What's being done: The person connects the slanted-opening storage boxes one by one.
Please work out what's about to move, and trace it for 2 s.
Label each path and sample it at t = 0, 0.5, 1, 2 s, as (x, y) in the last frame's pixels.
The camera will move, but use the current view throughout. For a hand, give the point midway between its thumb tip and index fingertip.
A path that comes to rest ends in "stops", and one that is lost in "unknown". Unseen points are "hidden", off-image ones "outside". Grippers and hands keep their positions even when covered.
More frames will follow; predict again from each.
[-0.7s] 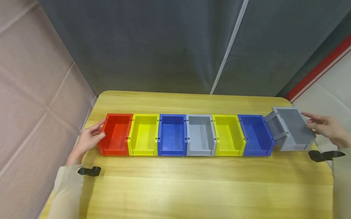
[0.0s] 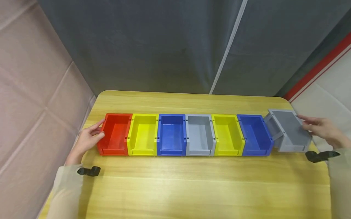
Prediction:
right hand: (302, 120) (301, 118) (280, 116) unknown

